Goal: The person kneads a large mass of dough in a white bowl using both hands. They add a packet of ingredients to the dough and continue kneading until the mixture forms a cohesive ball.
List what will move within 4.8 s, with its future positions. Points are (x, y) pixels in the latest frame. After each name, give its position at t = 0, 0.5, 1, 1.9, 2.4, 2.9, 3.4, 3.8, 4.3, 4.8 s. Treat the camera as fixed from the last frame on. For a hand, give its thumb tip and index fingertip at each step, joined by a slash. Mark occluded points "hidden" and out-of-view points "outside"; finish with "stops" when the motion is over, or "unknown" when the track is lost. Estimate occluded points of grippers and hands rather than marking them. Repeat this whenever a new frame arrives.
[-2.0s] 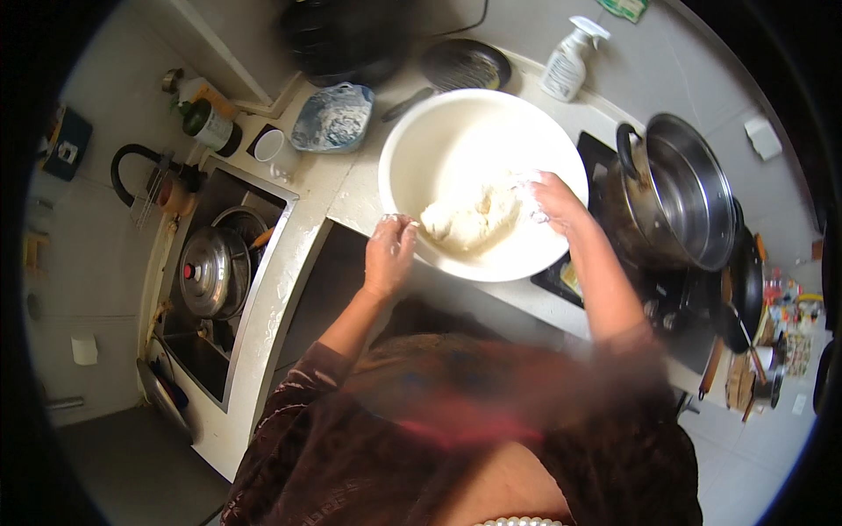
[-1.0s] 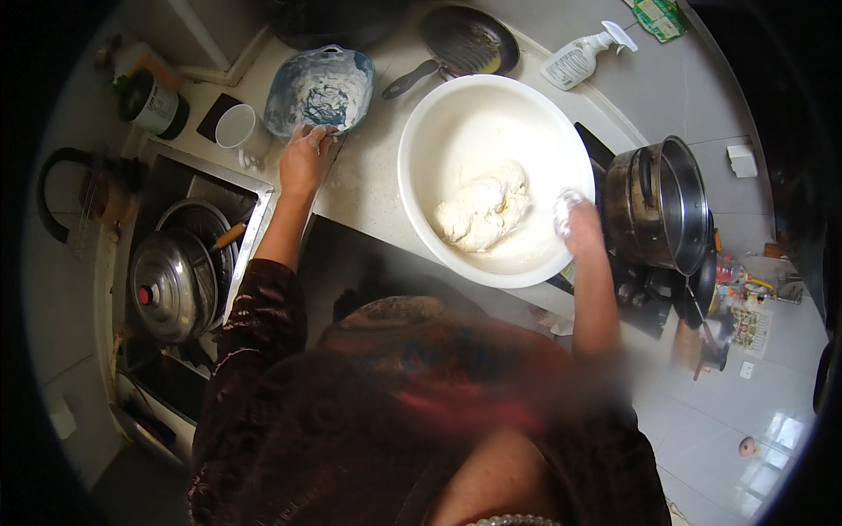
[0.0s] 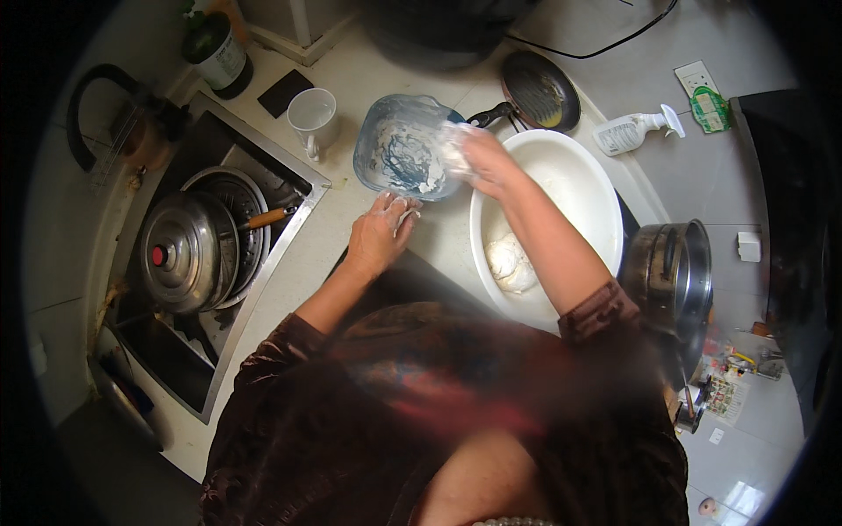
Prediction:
lump of dough: (513, 260) (521, 260) (516, 261) (495, 266) (501, 262) (502, 260) (494, 263) (505, 259) (496, 252) (497, 246)
left hand: (411, 219)/(414, 206) (476, 212)/(482, 209) (534, 249)/(527, 241) (522, 245)/(517, 238) (499, 261)/(492, 257) (492, 268)/(489, 261) (490, 256)/(488, 251) (497, 284)/(487, 267) (489, 280)/(485, 267) (473, 274)/(471, 264)
right hand: (448, 132)/(438, 133) (563, 223)/(561, 217) (546, 246)/(546, 247) (526, 239)/(528, 240) (505, 263)/(500, 265) (497, 265)/(493, 270) (498, 255)/(499, 260) (496, 269)/(491, 259) (487, 281)/(482, 279) (487, 276)/(484, 277)

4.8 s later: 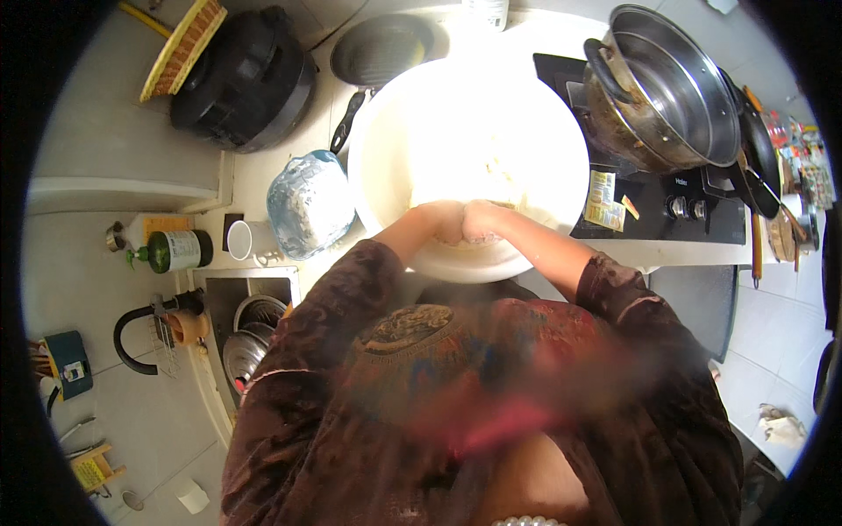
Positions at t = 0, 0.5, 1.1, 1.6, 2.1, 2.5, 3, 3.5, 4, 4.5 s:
lump of dough: (474, 200) (480, 206) (477, 206) (469, 183) (472, 199) (468, 206) (478, 192) (464, 192) (466, 209) (470, 199)
left hand: (451, 249)/(449, 240) (481, 189)/(475, 184) (486, 196)/(486, 186) (486, 124)/(479, 105) (467, 188)/(452, 151) (477, 193)/(471, 169) (486, 151)/(477, 133) (483, 150)/(477, 134) (464, 222)/(471, 172) (461, 192)/(469, 140)
right hand: (471, 239)/(472, 239) (499, 191)/(498, 191) (497, 188)/(498, 191) (519, 155)/(531, 147) (488, 148)/(485, 159) (471, 181)/(483, 165) (497, 160)/(497, 166) (483, 144)/(479, 149) (456, 234)/(485, 180) (471, 206)/(495, 188)

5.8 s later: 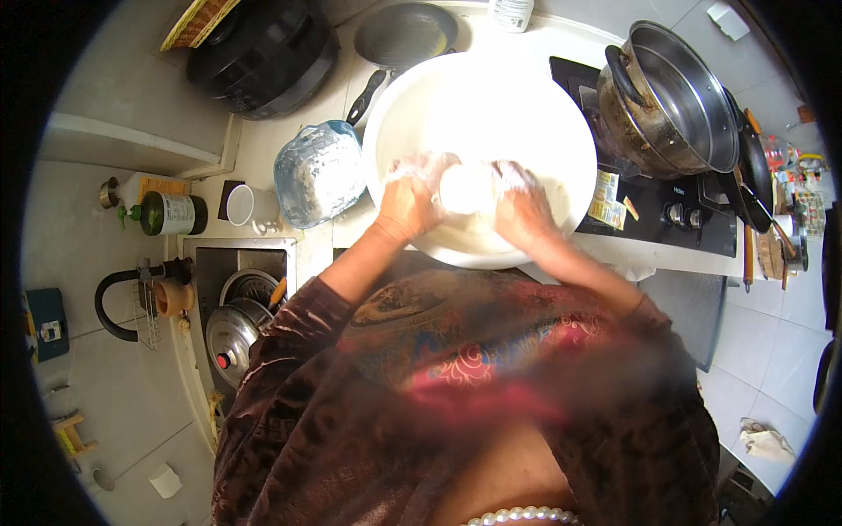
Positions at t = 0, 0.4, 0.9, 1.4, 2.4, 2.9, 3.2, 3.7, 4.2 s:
lump of dough: (464, 189) (486, 109) (457, 121) stops
left hand: (462, 205)/(457, 154) (449, 146)/(444, 97) (395, 168)/(407, 155) (399, 162)/(410, 156) stops
right hand: (491, 198)/(485, 163) (505, 121)/(516, 97) (450, 178)/(452, 174) (479, 184)/(480, 189) (450, 216)/(443, 207) (542, 190)/(543, 190) (567, 167)/(574, 163) (567, 177)/(571, 176) (534, 179)/(543, 179)

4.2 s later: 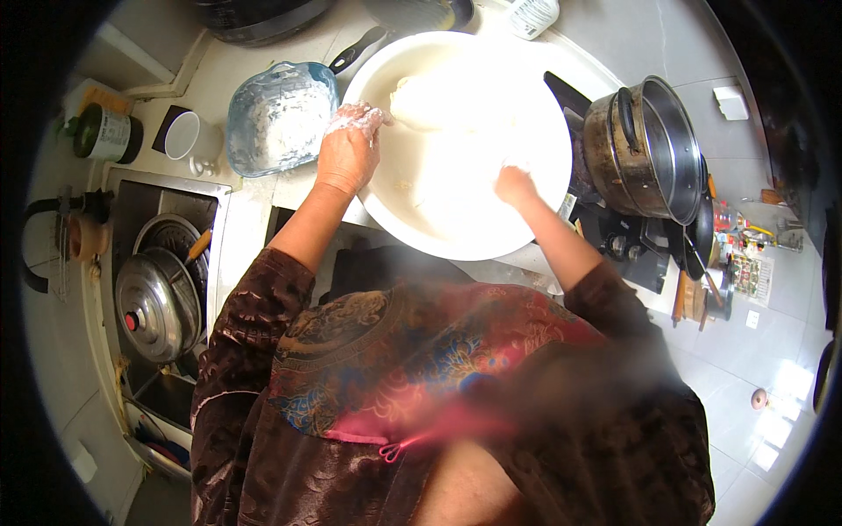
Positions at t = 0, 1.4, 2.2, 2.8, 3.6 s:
lump of dough: (445, 104) (445, 104) (436, 192) (430, 199) (449, 181)
right hand: (494, 180)/(501, 182) (488, 129)/(496, 127) (446, 154)/(461, 123) (418, 209)/(430, 164) (469, 113)/(478, 113)

